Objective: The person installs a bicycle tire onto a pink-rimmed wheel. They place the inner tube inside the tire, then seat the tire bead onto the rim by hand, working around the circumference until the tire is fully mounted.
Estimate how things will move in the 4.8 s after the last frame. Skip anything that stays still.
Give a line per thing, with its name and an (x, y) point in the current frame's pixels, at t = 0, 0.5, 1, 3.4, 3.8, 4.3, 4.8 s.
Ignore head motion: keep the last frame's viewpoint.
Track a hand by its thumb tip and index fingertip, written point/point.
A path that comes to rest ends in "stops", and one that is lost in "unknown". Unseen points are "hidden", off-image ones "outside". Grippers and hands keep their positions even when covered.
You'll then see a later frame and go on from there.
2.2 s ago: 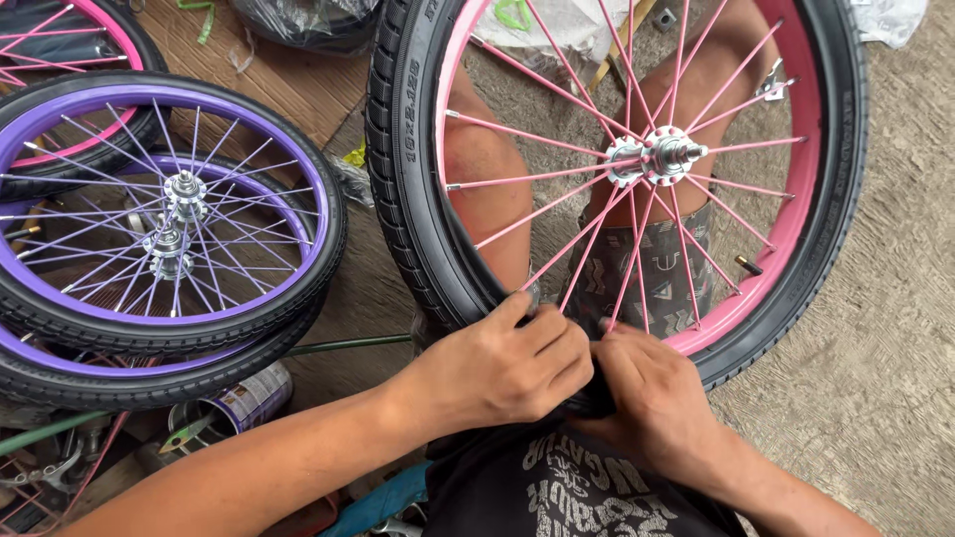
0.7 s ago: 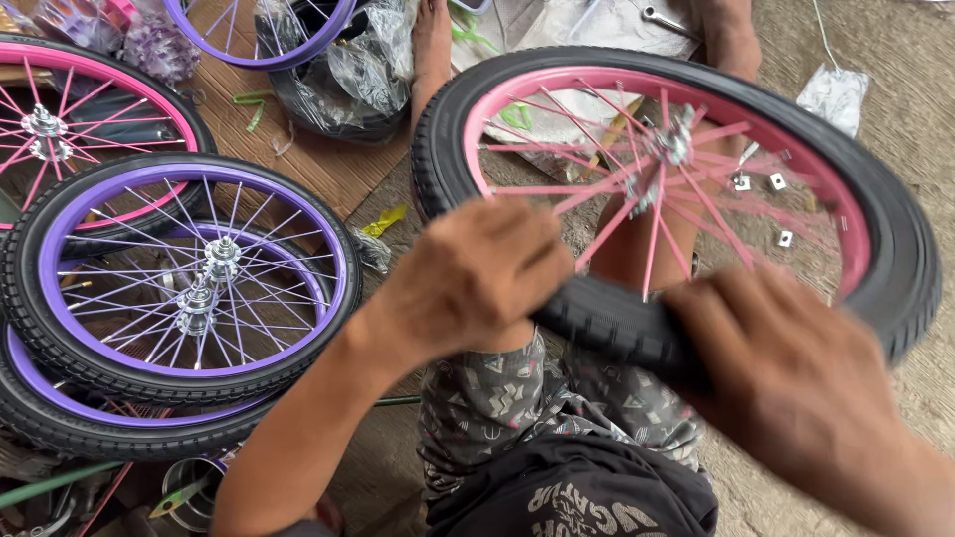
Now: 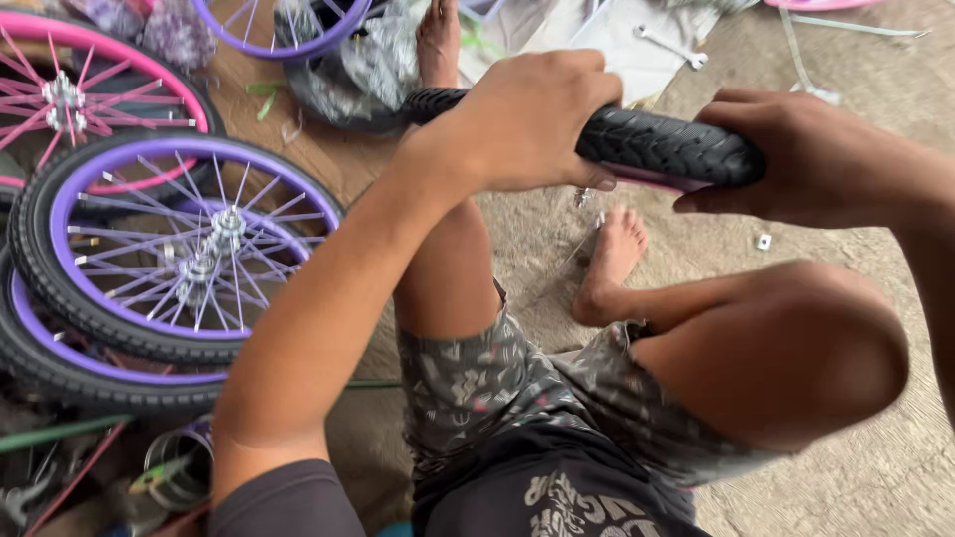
pink-rimmed wheel with black tire: (597, 142) (550, 98) (540, 77) (438, 72) (441, 106) (438, 121) (438, 150)
left hand: (599, 180)/(589, 110) (533, 106)/(522, 58) unknown
right hand: (683, 207)/(693, 154) (597, 104)/(600, 78) (580, 43)/outside (468, 39)/outside (494, 122)/(485, 75) (526, 156)/(485, 109) (494, 242)/(497, 222)

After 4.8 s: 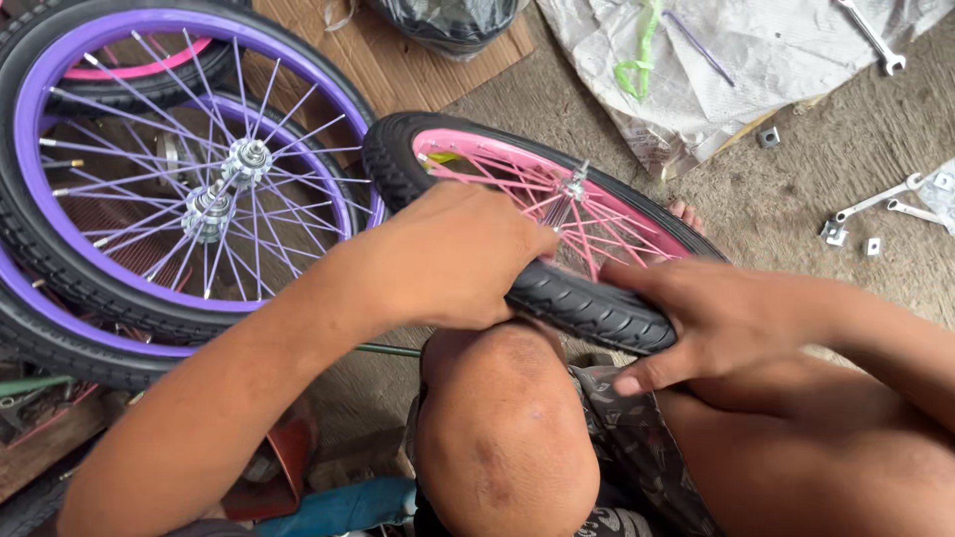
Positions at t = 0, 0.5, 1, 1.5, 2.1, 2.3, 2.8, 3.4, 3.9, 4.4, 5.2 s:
pink-rimmed wheel with black tire: (555, 221) (614, 175) (631, 168) (630, 173) (642, 165) (651, 158) (635, 190) (628, 194) (652, 185) (742, 102) (704, 128)
left hand: (504, 301)/(528, 264) (524, 287)/(571, 250) (539, 322)/(584, 275) (590, 300)/(583, 284) (591, 323)/(590, 265) (613, 313)/(602, 231) (607, 271)/(585, 229) (561, 302)/(564, 239) (596, 214)/(625, 190) (736, 89)/(739, 29) (548, 97)/(566, 43)
right hand: (606, 399)/(601, 330) (638, 365)/(645, 293) (617, 343)/(631, 293) (609, 309)/(623, 307) (624, 287)/(641, 287) (651, 260)/(654, 254) (645, 327)/(668, 281) (621, 323)/(644, 259) (678, 274)/(706, 231) (760, 119)/(842, 94) (856, 161)/(889, 124)

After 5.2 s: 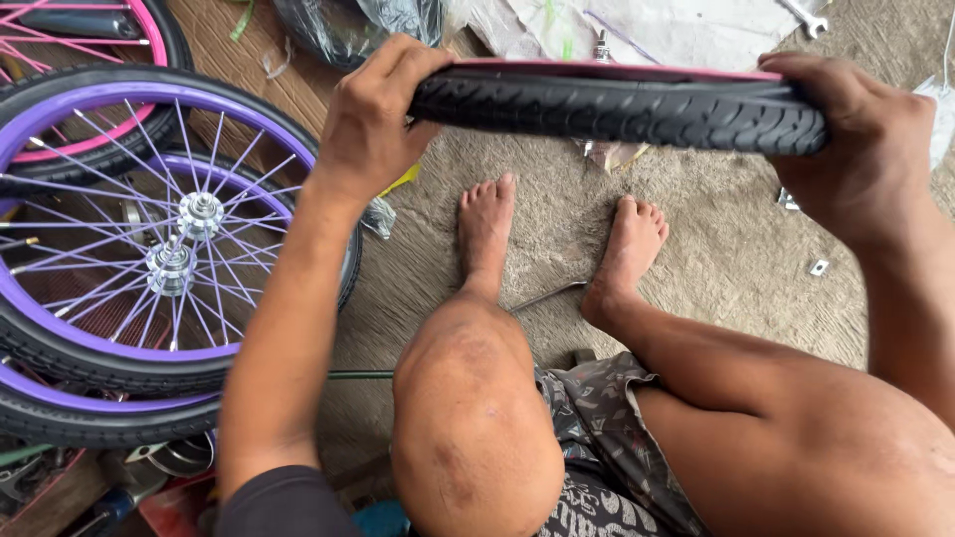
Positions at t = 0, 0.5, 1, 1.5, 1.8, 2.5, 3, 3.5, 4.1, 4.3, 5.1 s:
pink-rimmed wheel with black tire: (604, 107) (628, 115) (633, 164) (660, 169) (657, 133) (648, 178) (654, 124) (652, 114) (629, 167) (640, 179) (613, 96)
left hand: (454, 102)/(453, 48) (499, 126)/(489, 50) (471, 155)/(452, 96) (499, 195)/(493, 145) (517, 119)/(480, 89) (516, 173)/(498, 132) (540, 113)/(519, 79) (545, 145)/(519, 120) (482, 167)/(480, 151) (429, 140)/(432, 117) (480, 91)/(436, 15)
right hand: (760, 116)/(776, 74) (762, 143)/(759, 73) (792, 148)/(837, 118) (758, 188)/(760, 141) (768, 142)/(792, 124) (719, 193)/(737, 151) (719, 162)/(733, 110) (701, 159)/(706, 124) (812, 184)/(816, 145) (893, 190)/(836, 149) (869, 3)/(840, 92)

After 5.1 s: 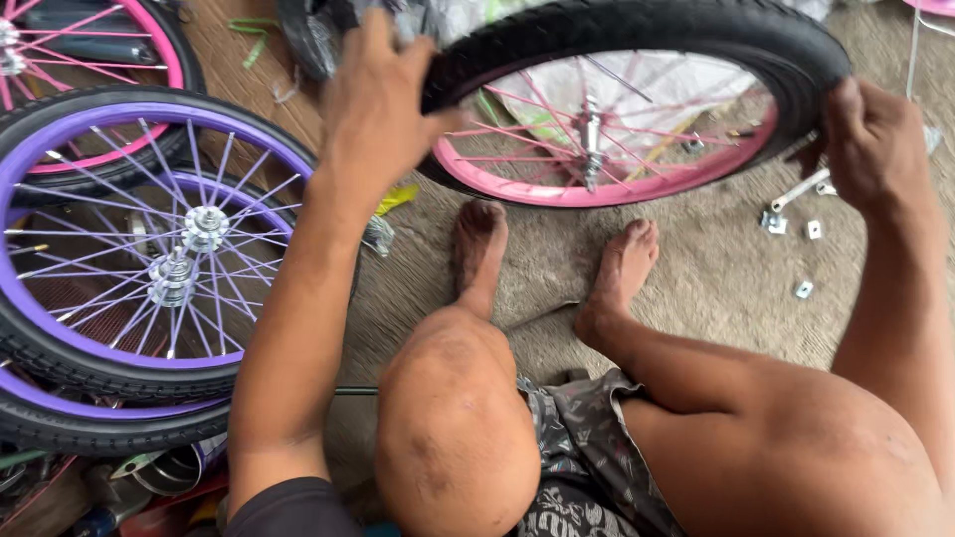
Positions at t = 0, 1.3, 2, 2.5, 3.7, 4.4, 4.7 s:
pink-rimmed wheel with black tire: (597, 122) (606, 193) (593, 181) (613, 209) (615, 165) (618, 188) (626, 181)
left hand: (474, 116)/(434, 47) (512, 194)/(497, 154) (557, 191)/(530, 121) (575, 249)/(559, 180) (636, 174)/(590, 95) (712, 200)/(719, 129) (692, 187)/(715, 122)
right hand: (823, 42)/(807, 122) (618, 199)/(650, 159) (678, 196)/(704, 132) (674, 245)/(731, 214) (718, 144)/(772, 109) (715, 185)/(765, 156) (719, 180)/(760, 136)

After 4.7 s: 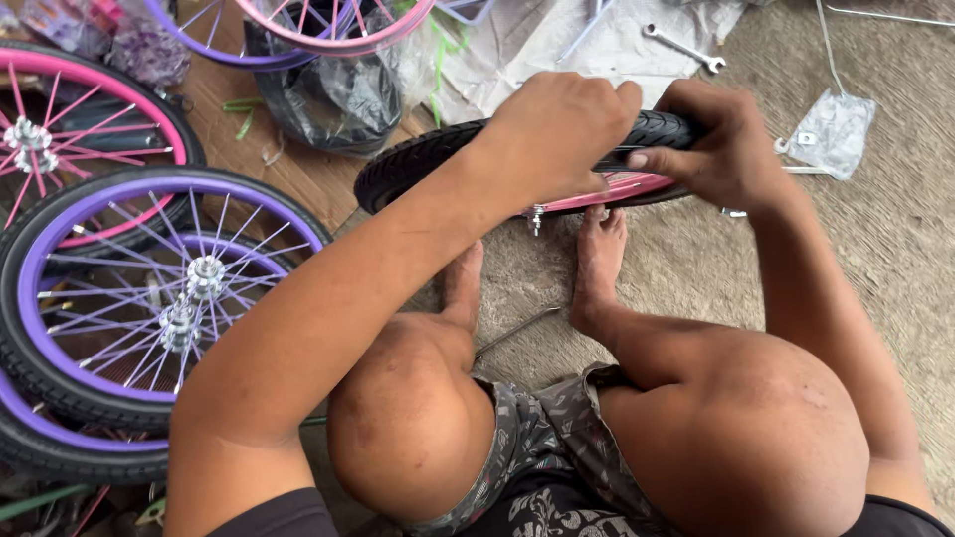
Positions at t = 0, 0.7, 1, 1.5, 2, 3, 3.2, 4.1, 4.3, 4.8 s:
pink-rimmed wheel with black tire: (540, 176) (559, 176) (545, 176) (555, 168) (571, 162) (514, 175) (494, 180) (480, 145) (486, 141) (505, 146)
left hand: (602, 174)/(605, 114) (598, 174)/(601, 127) (583, 192)/(576, 135) (614, 155)/(594, 111) (680, 158)/(679, 109) (512, 107)/(441, 164) (473, 112)/(417, 159) outside/(459, 54) outside/(449, 54) outside/(501, 56)
right hand: (611, 161)/(641, 120) (607, 171)/(670, 108) (611, 185)/(656, 132) (661, 135)/(687, 106) (677, 95)/(701, 96) (626, 89)/(589, 136) (593, 92)/(570, 149) outside (588, 63)/(607, 83) (550, 41)/(537, 68)

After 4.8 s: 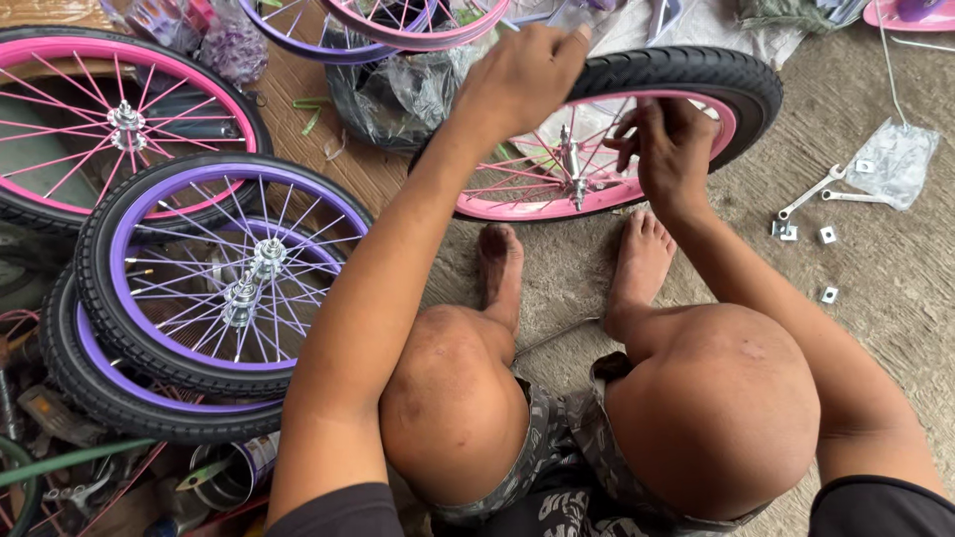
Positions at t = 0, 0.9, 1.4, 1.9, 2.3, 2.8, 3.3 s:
pink-rimmed wheel with black tire: (575, 149) (592, 169) (546, 243) (531, 213) (626, 165) (591, 211) (619, 224)
green air hose: hidden (61, 454) (61, 454) (61, 454) (61, 454) (375, 407) (377, 377)
left hand: (604, 11)/(577, 67) (635, 181)/(596, 141) (657, 178)/(627, 192) (570, 140)/(572, 120) (454, 248)/(442, 217) (473, 380)/(472, 379) (440, 355)/(426, 354)
right hand: (629, 54)/(613, 78) (640, 102)/(646, 113) (573, 217)/(564, 204) (644, 284)/(657, 287) (543, 227)/(557, 204) (661, 192)/(640, 142) (707, 212)/(686, 140)

